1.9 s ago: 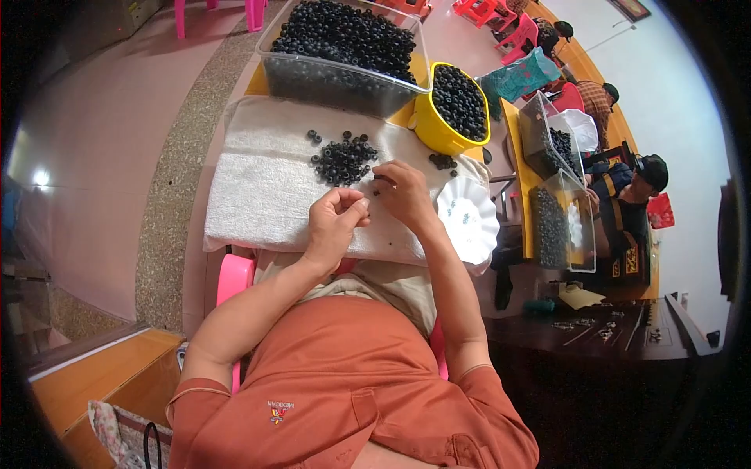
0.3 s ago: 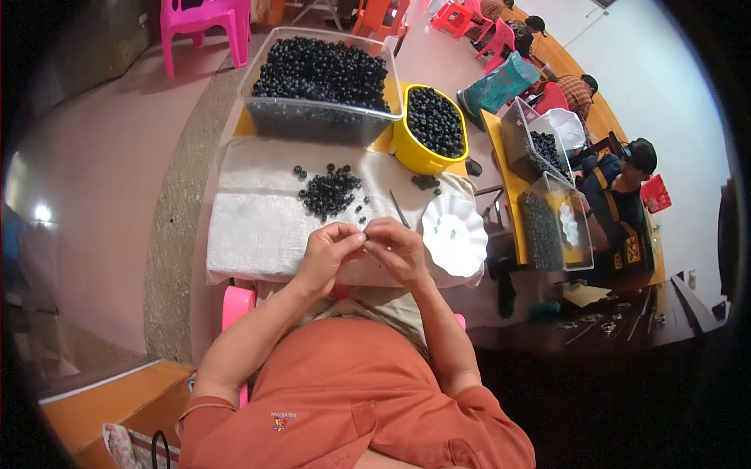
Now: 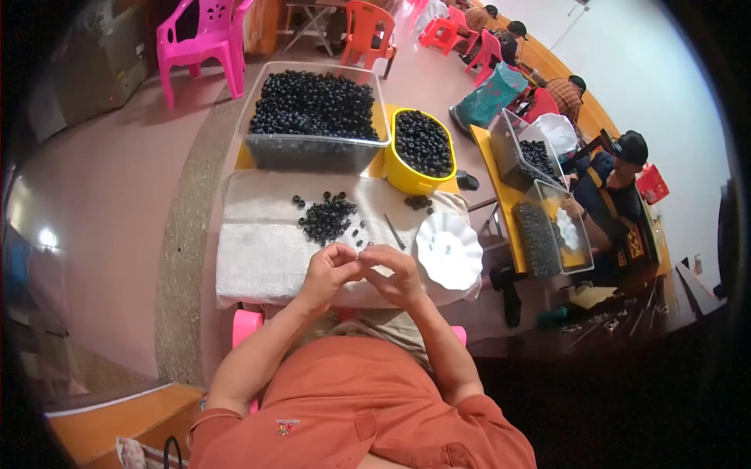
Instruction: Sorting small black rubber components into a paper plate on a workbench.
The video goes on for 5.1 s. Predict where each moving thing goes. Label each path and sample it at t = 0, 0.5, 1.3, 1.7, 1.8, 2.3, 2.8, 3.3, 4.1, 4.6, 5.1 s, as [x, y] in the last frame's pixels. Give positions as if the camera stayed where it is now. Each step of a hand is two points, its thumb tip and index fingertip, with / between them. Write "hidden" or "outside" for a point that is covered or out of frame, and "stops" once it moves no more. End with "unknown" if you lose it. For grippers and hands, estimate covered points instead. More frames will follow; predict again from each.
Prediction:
small black rubber ring: [359, 257] [364, 265] [372, 276] [366, 270] [369, 271] [368, 268] [369, 269] [370, 271] [381, 279] [381, 280] [374, 271]
left hand: [357, 263]/[355, 256] [361, 268]/[362, 265] [368, 276]/[373, 274] [360, 267]/[363, 264] [363, 267]/[365, 263] [362, 267]/[364, 263] [363, 268]/[364, 263] [366, 270]/[366, 266] [373, 277]/[376, 273] [373, 278]/[377, 275] [366, 270]/[371, 267]
right hand: [364, 272]/[363, 256] [367, 276]/[369, 264] [372, 286]/[377, 273] [382, 287]/[386, 277] [391, 283]/[395, 272] [453, 249]/[453, 242] [464, 249]/[458, 243] [461, 246]/[458, 240] [384, 280]/[384, 278] [383, 279]/[383, 277] [372, 282]/[375, 269]

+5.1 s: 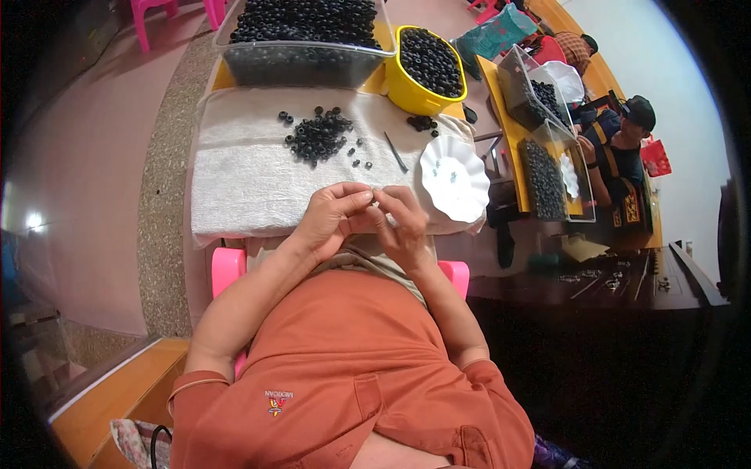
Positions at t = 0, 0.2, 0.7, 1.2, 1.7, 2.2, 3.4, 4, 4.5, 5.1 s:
small black rubber ring: [374, 196] [370, 190] [368, 189] [366, 186] [365, 185] [365, 184] [364, 180] [370, 183] stops
left hand: [366, 195]/[370, 191] [362, 191]/[365, 187] [359, 187]/[360, 182] [358, 185]/[358, 180] [357, 183]/[358, 180] [357, 183]/[357, 179] [357, 182]/[356, 179] [360, 181]/[362, 178] [362, 186]/[364, 182] [362, 187]/[363, 183]
right hand: [372, 209]/[376, 194] [374, 204]/[376, 190] [365, 169]/[361, 162] [362, 171]/[364, 173] [362, 174]/[359, 172] [368, 171]/[360, 164] [372, 175]/[373, 165] [374, 187]/[372, 173] [375, 189]/[376, 178] [374, 192]/[373, 184]

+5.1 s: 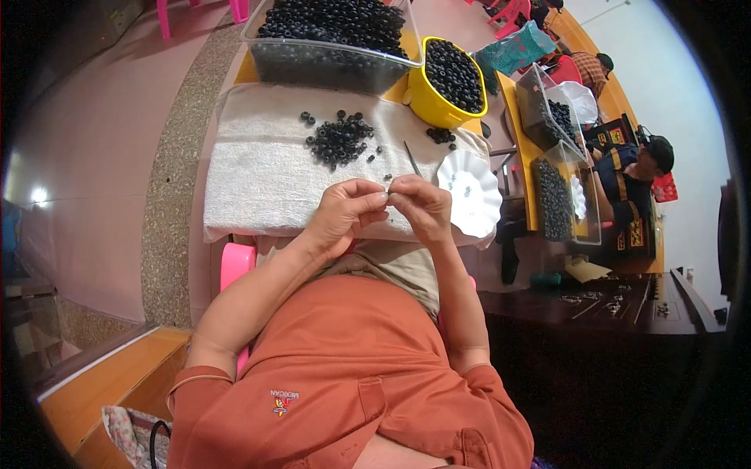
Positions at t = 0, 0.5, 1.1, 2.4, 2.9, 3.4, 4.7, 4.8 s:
small black rubber ring: [388, 196] [383, 188] [380, 189] [382, 188] [383, 191] [421, 163] [474, 89] hidden
right hand: [390, 200]/[391, 192] [380, 202]/[388, 183] [378, 198]/[386, 185] [380, 195]/[390, 176] [381, 200]/[390, 181] [418, 171]/[423, 160] [470, 95]/[475, 88] [476, 98]/[479, 94]

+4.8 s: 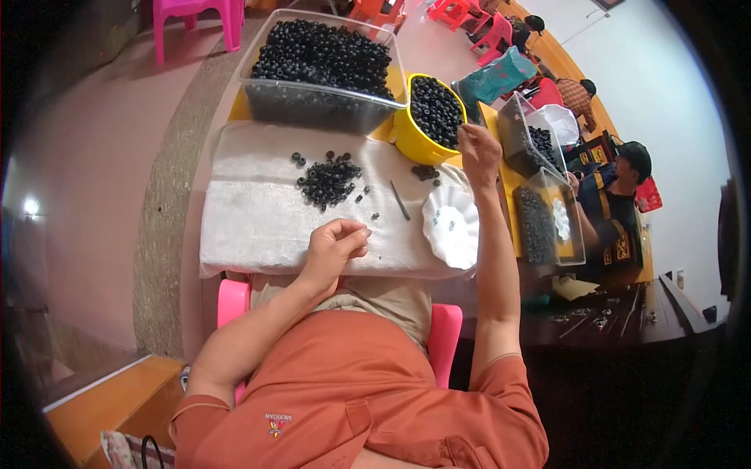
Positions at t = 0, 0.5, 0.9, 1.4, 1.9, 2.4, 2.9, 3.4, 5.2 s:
small black rubber ring: hidden hidden hidden hidden hidden [339, 184] [352, 183] [361, 218] [349, 210]
left hand: [364, 233]/[365, 231] [367, 234]/[367, 233] [367, 234]/[367, 233] [366, 233]/[367, 232] [367, 231]/[367, 230] [366, 231]/[366, 230] [361, 227]/[363, 225] [353, 219]/[358, 216] [347, 214]/[350, 210]
right hand: [457, 133]/[460, 128] [373, 193]/[370, 183] [362, 198]/[358, 187] [352, 197]/[350, 184] [348, 188]/[342, 174] [344, 191]/[342, 178] [359, 193]/[354, 179] [364, 225]/[365, 215] [377, 226]/[377, 221]

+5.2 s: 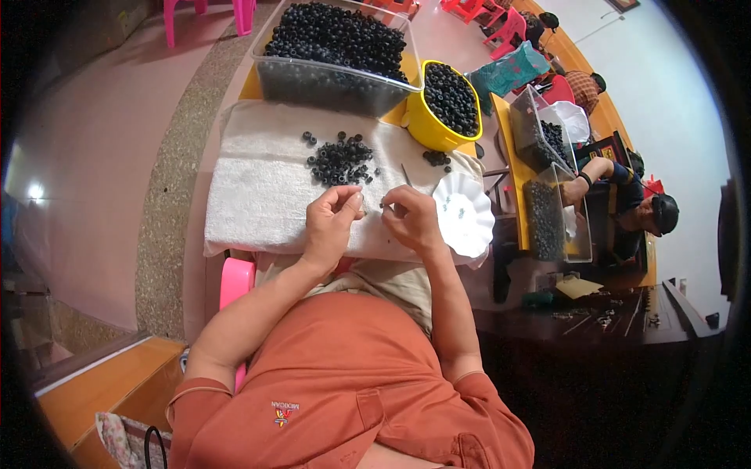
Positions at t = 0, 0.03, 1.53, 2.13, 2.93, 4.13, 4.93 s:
right hand: [388, 211]/[388, 205] [388, 210]/[388, 205] [401, 223]/[407, 211] [410, 217]/[412, 207] [475, 229]/[477, 223] [449, 212]/[448, 203] [449, 219]/[452, 211]

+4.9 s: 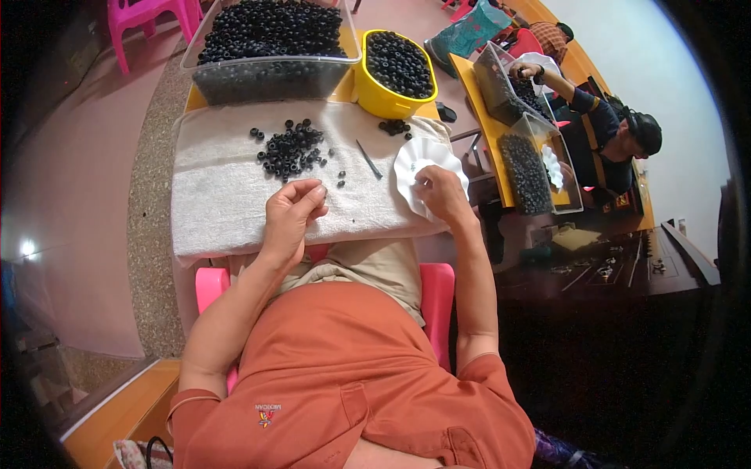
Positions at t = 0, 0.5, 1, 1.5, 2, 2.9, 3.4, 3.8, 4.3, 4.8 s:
right hand: [418, 187]/[420, 179] [418, 186]/[422, 177] [424, 186]/[422, 176] [444, 178]/[441, 169] [443, 192]/[444, 183] [438, 182]/[434, 173] [438, 187]/[435, 185] [445, 184]/[441, 177] [446, 187]/[443, 175] [439, 198]/[439, 194]

